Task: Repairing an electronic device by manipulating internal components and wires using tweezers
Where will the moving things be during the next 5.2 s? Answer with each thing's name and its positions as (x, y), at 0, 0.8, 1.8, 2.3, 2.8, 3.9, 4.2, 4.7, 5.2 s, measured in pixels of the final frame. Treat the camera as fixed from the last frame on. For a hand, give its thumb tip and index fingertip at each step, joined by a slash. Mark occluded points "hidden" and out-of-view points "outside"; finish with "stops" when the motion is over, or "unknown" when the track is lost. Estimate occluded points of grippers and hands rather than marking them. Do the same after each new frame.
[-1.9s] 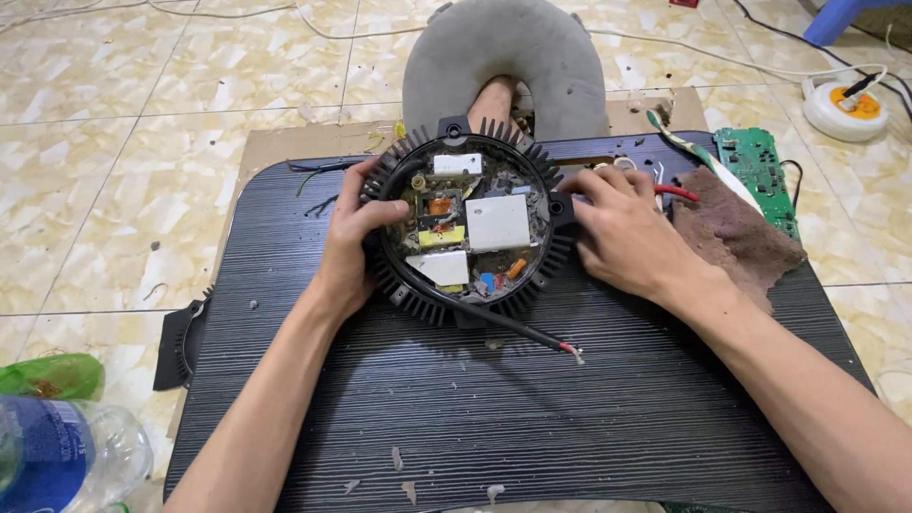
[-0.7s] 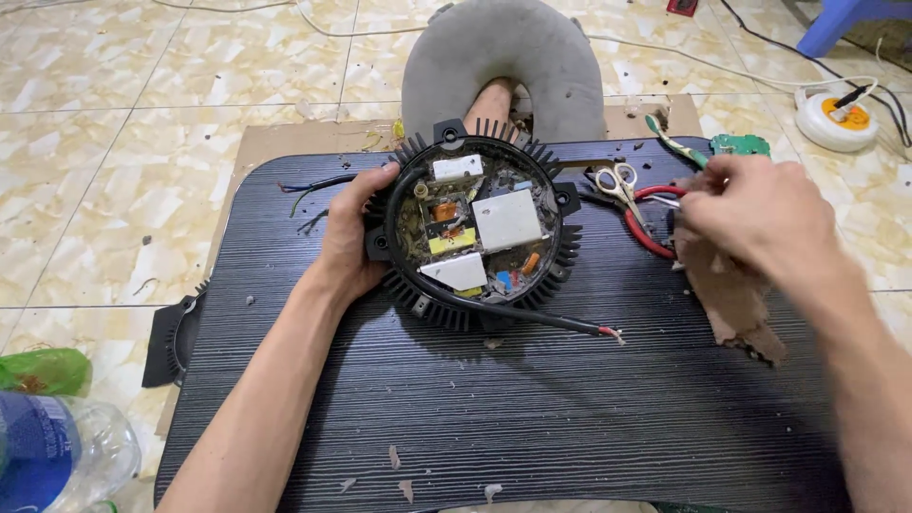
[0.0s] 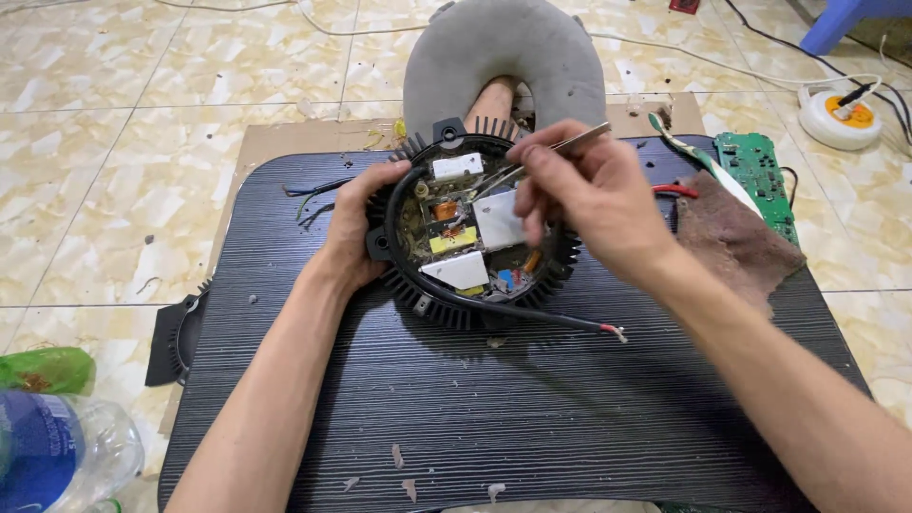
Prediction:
metal tweezers: (542, 158) (520, 179) (516, 172) (526, 168) (517, 169) (513, 178) (497, 190) (518, 174) (540, 158)
right hand: (530, 158)/(514, 162) (484, 183)/(494, 182) (487, 174)/(497, 176) (496, 173)/(516, 172) (484, 179)/(502, 177) (479, 179)/(496, 183) (468, 183)/(480, 189) (462, 194)/(463, 220) (491, 155)/(510, 157)

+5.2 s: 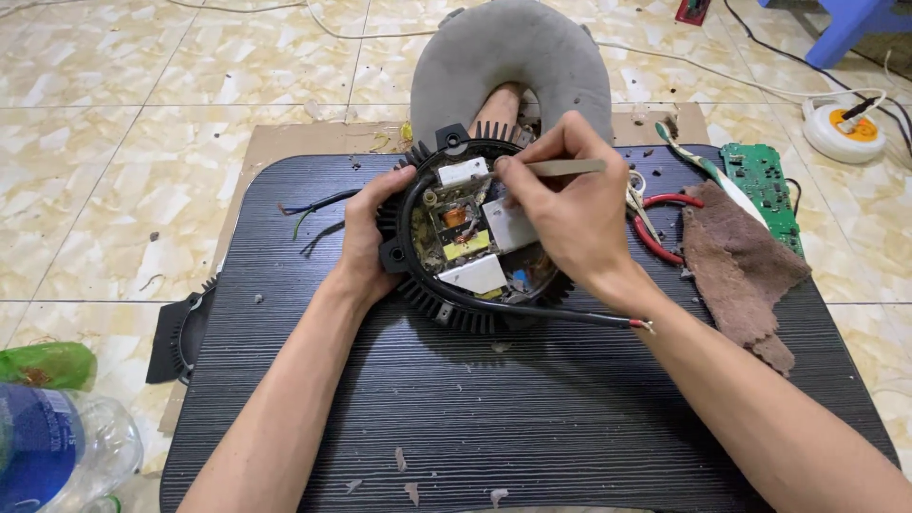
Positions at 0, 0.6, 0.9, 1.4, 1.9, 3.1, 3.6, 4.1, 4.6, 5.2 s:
round black finned electronic device: (480, 231) (477, 231) (477, 230) (478, 230) (476, 232) (483, 237) (484, 243) (483, 246) (488, 248) (490, 245)
metal tweezers: (544, 168) (532, 183) (531, 183) (555, 126) (504, 134) (529, 171) (523, 161) (513, 163) stops
left hand: (399, 179)/(417, 180) (436, 191)/(423, 156) (434, 195)/(417, 162) (449, 191)/(424, 149) (446, 184)/(420, 142) (434, 179)/(438, 163) (438, 203)/(447, 170) (439, 205)/(440, 170) (445, 207)/(445, 174) (446, 205)/(449, 174)
right hand: (496, 164)/(515, 166) (490, 184)/(501, 180) (489, 181)/(500, 177) (518, 126)/(512, 119) (476, 186)/(470, 126) (494, 171)/(475, 159) (484, 166)/(494, 166) (474, 175)/(479, 170) (477, 194)/(470, 218) (483, 183)/(495, 157)

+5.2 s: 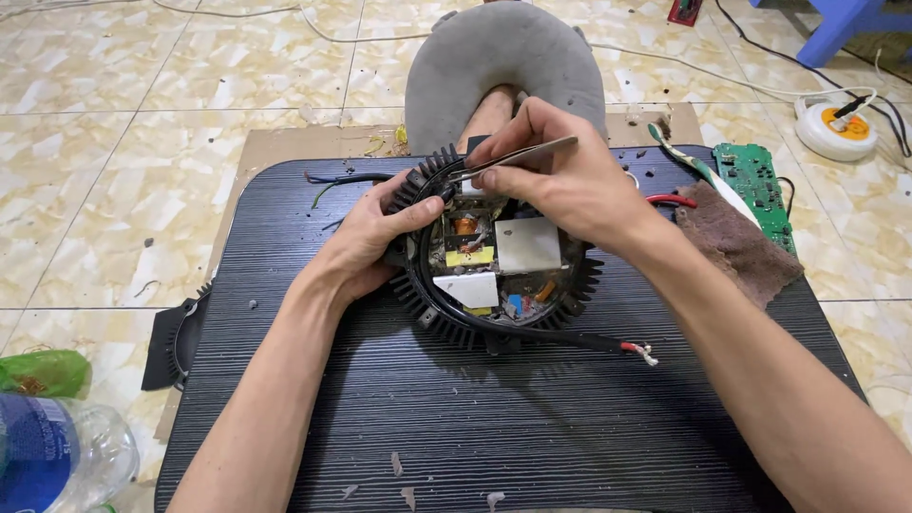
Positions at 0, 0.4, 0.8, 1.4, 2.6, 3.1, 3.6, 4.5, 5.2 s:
metal tweezers: (516, 157) (521, 139) (520, 137) (511, 140) hidden hidden (549, 173) (529, 182) (523, 184)
right hand: (483, 182)/(495, 156) (499, 152)/(516, 124) (496, 151)/(505, 137) (494, 156)/(496, 136) (490, 235)/(486, 222) (507, 196)/(488, 176) (521, 173)/(513, 164) (569, 114)/(479, 106) (551, 132)/(477, 118)

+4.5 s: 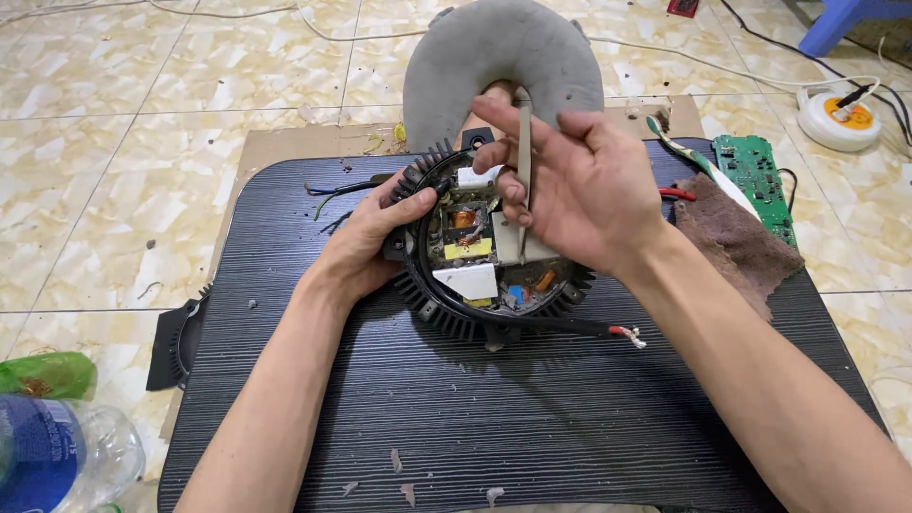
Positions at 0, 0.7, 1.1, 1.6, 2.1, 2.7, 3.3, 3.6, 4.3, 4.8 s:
metal tweezers: (524, 178) (518, 180) (513, 188) (543, 146) (511, 167) (516, 120) (495, 125) (504, 140) (508, 116) (508, 125)
left hand: (431, 198)/(445, 172) (432, 196)/(446, 170) (431, 197)/(446, 169) (431, 197)/(447, 180) (435, 201)/(451, 186) (434, 200)/(449, 192) (433, 198)/(446, 196) (432, 201)/(446, 198) (442, 207)/(448, 198) (441, 207)/(453, 195)
right hand: (563, 109)/(472, 102) (545, 127)/(470, 115) (544, 152)/(462, 123) (563, 95)/(541, 90) (500, 167)/(498, 159) (506, 125)/(512, 115) (469, 129)/(477, 125) (476, 142)/(494, 132) (484, 121)/(491, 123) (472, 140)/(470, 136)

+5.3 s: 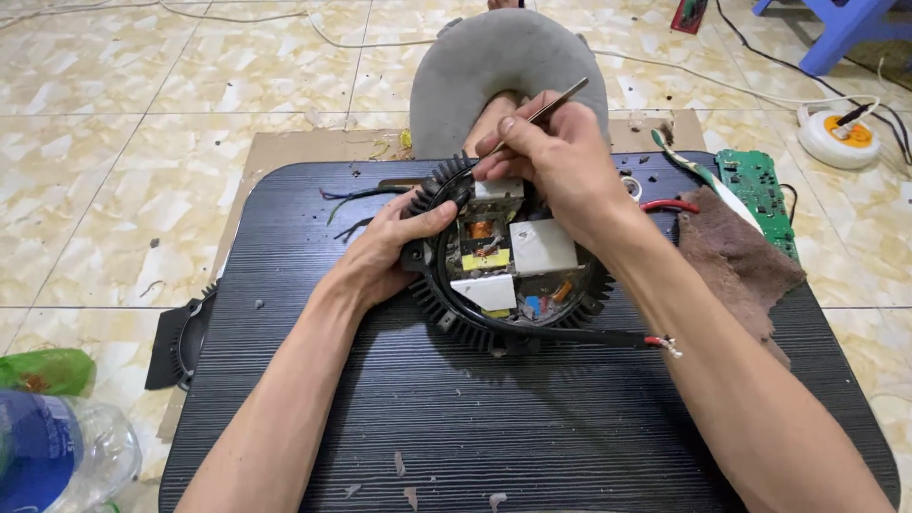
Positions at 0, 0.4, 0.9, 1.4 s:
metal tweezers: (524, 127) (534, 150) (535, 145) (525, 173)
right hand: (508, 118)/(511, 122) (505, 157)/(508, 154) (508, 151)/(510, 154) (495, 177)/(495, 183)

